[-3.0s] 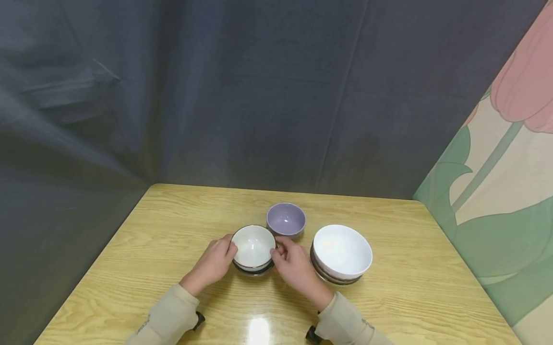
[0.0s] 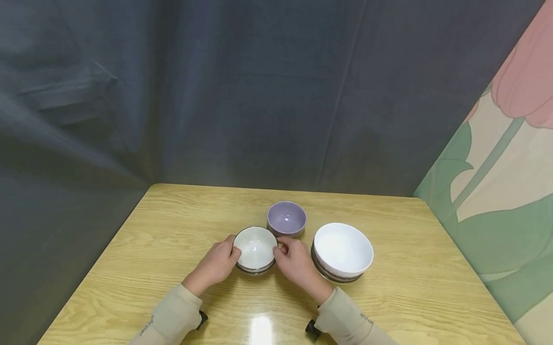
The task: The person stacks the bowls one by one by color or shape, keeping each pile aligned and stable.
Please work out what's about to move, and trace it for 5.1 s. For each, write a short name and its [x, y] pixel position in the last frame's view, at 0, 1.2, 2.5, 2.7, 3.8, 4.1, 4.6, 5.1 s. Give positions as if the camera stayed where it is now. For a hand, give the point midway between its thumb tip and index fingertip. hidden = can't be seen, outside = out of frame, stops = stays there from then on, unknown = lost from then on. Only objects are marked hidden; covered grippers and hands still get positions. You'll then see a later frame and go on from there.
purple bowl: [287, 219] [287, 219] [282, 217] [278, 217] [254, 214] [245, 215] [240, 217] [237, 217]
left hand: [244, 245] [245, 245] [250, 222] [256, 218] [244, 215] [235, 217] [232, 219] [227, 215]
right hand: [280, 245] [281, 245] [278, 230] [277, 230] [272, 233] [275, 233] stops

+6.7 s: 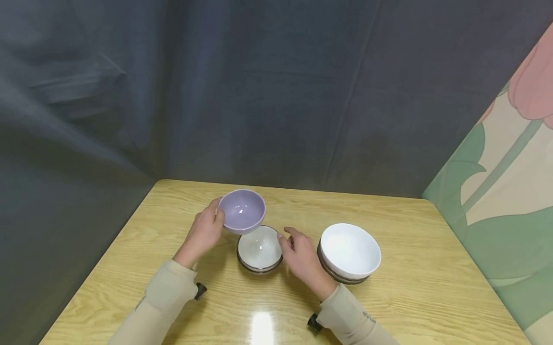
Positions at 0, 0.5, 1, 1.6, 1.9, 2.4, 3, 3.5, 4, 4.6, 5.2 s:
purple bowl: [241, 212] [248, 218] [254, 224] [258, 230] [257, 233] [258, 237] stops
left hand: [228, 203] [234, 209] [241, 215] [244, 219] [244, 221] [245, 225] [247, 229] [246, 231] [246, 233] stops

